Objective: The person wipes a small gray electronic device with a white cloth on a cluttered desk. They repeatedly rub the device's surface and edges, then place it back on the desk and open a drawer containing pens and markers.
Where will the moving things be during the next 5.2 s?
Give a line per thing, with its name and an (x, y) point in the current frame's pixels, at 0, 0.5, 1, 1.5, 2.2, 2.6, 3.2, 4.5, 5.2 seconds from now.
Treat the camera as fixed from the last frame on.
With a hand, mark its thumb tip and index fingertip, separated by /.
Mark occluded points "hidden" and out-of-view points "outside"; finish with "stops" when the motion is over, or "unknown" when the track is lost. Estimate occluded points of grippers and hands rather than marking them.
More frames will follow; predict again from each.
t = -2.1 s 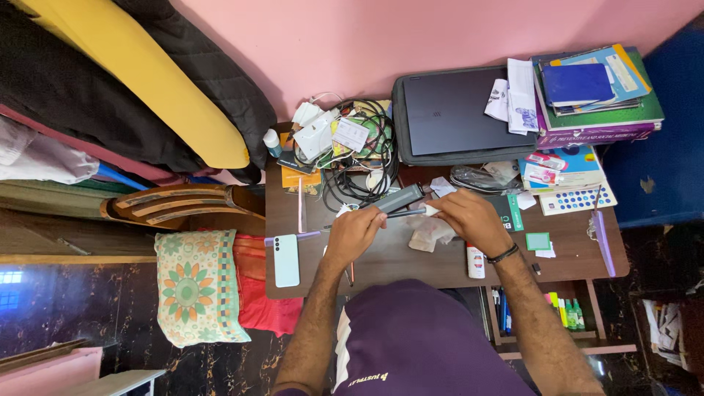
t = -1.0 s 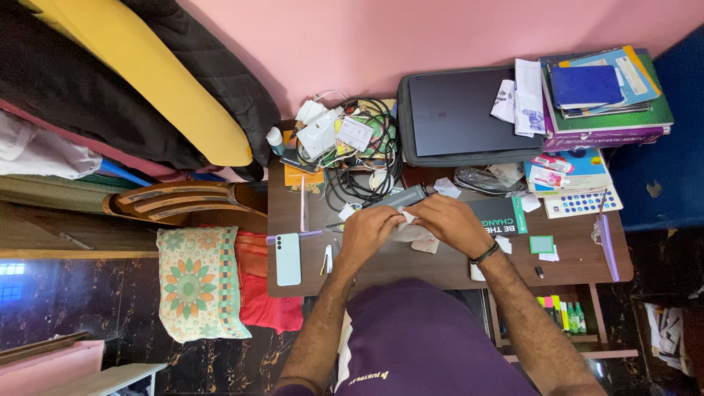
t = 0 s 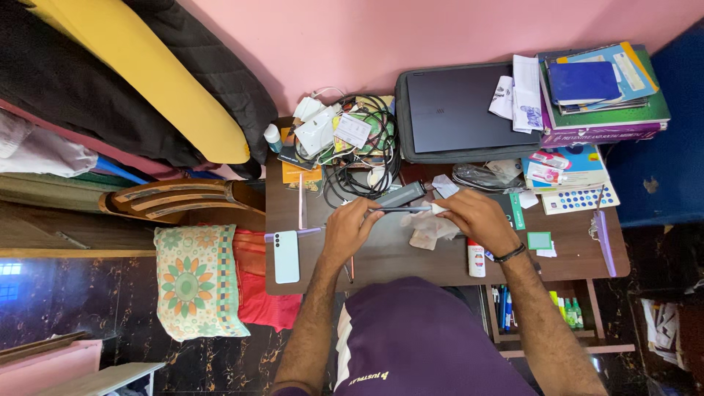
dark gray-blue pen: (403, 209) (406, 213) (402, 215) (398, 217) (401, 209) (388, 203) (393, 208) hidden (380, 205)
white cloth: (431, 223) (427, 222) (412, 232) (416, 229) (425, 226) (430, 217) (422, 217) (403, 222) (429, 224)
left hand: (382, 213)/(376, 208) (396, 218)/(388, 214) (410, 215)/(397, 225) (400, 223)/(389, 217) (380, 207)/(374, 213) (364, 206)/(361, 201) (394, 211)/(395, 212) (400, 221)/(392, 226) (362, 211)/(359, 202)
right hand: (441, 217)/(438, 202) (436, 219)/(433, 205) (413, 226)/(415, 213) (420, 226)/(415, 210) (438, 217)/(432, 204) (449, 198)/(449, 191) (426, 218)/(428, 200) (411, 230)/(410, 212) (439, 217)/(438, 207)

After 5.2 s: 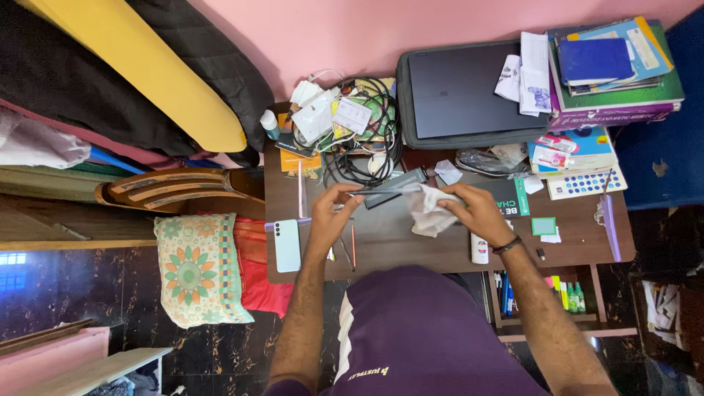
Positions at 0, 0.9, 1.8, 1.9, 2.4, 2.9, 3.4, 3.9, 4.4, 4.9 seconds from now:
dark gray-blue pen: (380, 192) (410, 246) (523, 311) (534, 319) (545, 305) hidden hidden hidden hidden hidden
white cloth: (430, 210) (398, 256) stops
left hand: (361, 199)/(358, 190) (403, 236)/(398, 232) (519, 302)/(514, 296) (530, 307)/(523, 301) (527, 318)/(522, 291) (512, 330)/(501, 285) (512, 334)/(497, 285) (514, 332)/(502, 283) (513, 331)/(503, 283) (517, 327)/(513, 284)
right hand: (440, 204)/(440, 194) (421, 259)/(418, 245) (532, 326)/(530, 318) (540, 326)/(538, 320) (544, 320)/(544, 315) (533, 317)/(535, 311) (533, 318)/(534, 314) (536, 320)/(529, 312) (551, 328)/(547, 327) (552, 342)/(550, 341)

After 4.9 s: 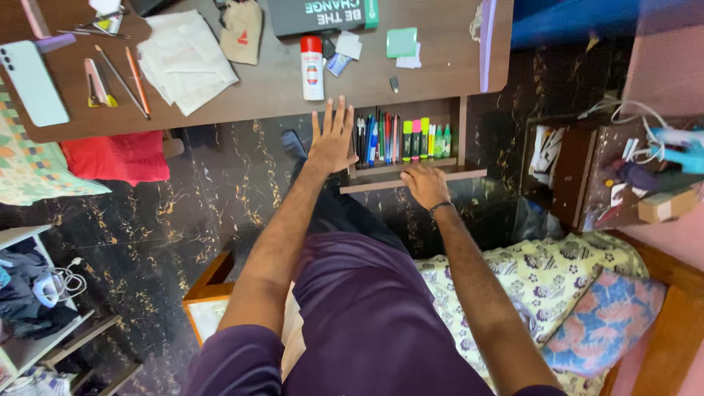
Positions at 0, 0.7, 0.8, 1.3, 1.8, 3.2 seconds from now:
white cloth: (186, 61) (186, 61) (186, 61) (186, 61) (186, 61) (147, 45)
orange pencil: (137, 80) (137, 80) (137, 80) (137, 80) (137, 80) (144, 62)
left hand: (357, 160)/(350, 105) (325, 207)/(321, 169) (312, 204)/(304, 167) (204, 183)/(177, 154) (95, 107)/(95, 106) (124, 46)/(116, 56)
right hand: (404, 174)/(407, 172) (401, 196)/(410, 170) (399, 195)/(406, 171) (327, 167)/(321, 149) (246, 130)/(245, 122) (168, 41)/(179, 42)

